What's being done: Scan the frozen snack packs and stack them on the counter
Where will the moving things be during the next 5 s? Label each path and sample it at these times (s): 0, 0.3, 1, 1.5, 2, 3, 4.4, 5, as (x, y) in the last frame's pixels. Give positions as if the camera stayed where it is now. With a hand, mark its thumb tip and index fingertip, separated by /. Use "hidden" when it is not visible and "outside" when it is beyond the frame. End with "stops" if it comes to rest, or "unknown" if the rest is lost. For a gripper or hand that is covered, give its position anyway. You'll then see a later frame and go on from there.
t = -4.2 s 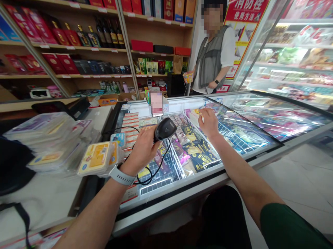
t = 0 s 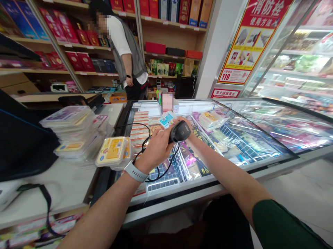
clear snack pack with blue label: (168, 120) (188, 121) (190, 129) (191, 126) (194, 121) (193, 121) (190, 122) (191, 123)
right hand: (172, 121)/(176, 124) (190, 123)/(192, 124) (194, 131)/(194, 130) (197, 130)/(195, 128) (198, 125)/(199, 125) (197, 126)/(199, 125) stops

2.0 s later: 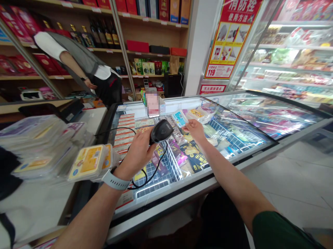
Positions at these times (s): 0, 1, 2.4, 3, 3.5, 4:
clear snack pack with blue label: (180, 119) (179, 119) (176, 120) (176, 121) (182, 116) (196, 110)
right hand: (184, 123)/(186, 122) (184, 124)/(186, 122) (182, 124)/(184, 123) (182, 124)/(183, 123) (189, 119)/(190, 115) (203, 114)/(201, 109)

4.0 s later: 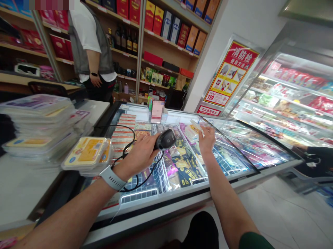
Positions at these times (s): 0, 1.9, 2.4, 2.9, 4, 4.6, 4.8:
black corded barcode scanner: (165, 140) (168, 141) (169, 146) (167, 145) (170, 143) (167, 143) (166, 142)
clear snack pack with yellow label: (85, 152) (85, 152) (85, 152) (85, 152) (118, 119) (175, 125) (176, 126)
left hand: (158, 149)/(163, 137) (160, 150)/(166, 137) (162, 154)/(165, 141) (160, 153)/(164, 140) (160, 153)/(165, 144) (158, 152)/(163, 139) (158, 151)/(163, 138)
right hand: (202, 132)/(200, 127) (124, 145)/(119, 144) unknown

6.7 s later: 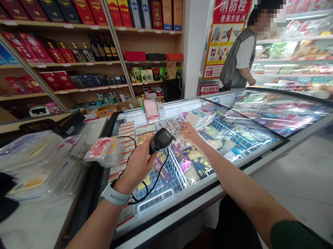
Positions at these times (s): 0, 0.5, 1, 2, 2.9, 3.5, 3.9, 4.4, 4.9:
clear snack pack with yellow label: (175, 127) (179, 129) (181, 127) (180, 122) (181, 121) (197, 111) (219, 129) (215, 130) (213, 130)
right hand: (180, 132)/(181, 124) (180, 130)/(183, 121) (184, 129)/(186, 129) (181, 128)/(187, 129) (182, 128)/(187, 129) (201, 117)/(202, 117) (230, 131)/(227, 127) (228, 136)/(220, 131) (223, 134)/(218, 130)

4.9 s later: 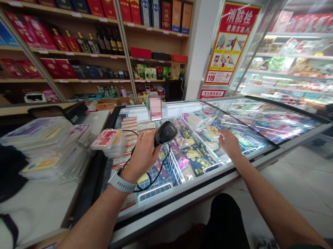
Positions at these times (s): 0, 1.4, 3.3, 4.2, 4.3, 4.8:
clear snack pack with red label: (105, 138) (105, 138) (176, 124) (178, 129) stops
right hand: (221, 136)/(217, 132) (128, 133)/(110, 127) (175, 129)/(174, 128) (179, 133)/(179, 129) (180, 133)/(180, 129) (182, 129)/(181, 125)

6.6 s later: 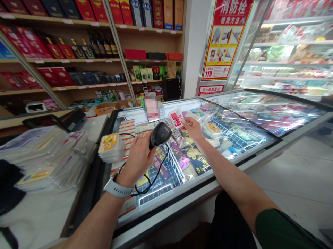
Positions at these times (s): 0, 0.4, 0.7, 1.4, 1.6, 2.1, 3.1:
clear snack pack with red label: (177, 119) (176, 119) (176, 119) (178, 118) (183, 115) (212, 113) (213, 128)
right hand: (182, 120)/(181, 120) (182, 120)/(181, 120) (181, 120)/(181, 119) (183, 119)/(184, 118) (189, 117)/(189, 115) (220, 116)/(224, 115) (214, 134)/(222, 125)

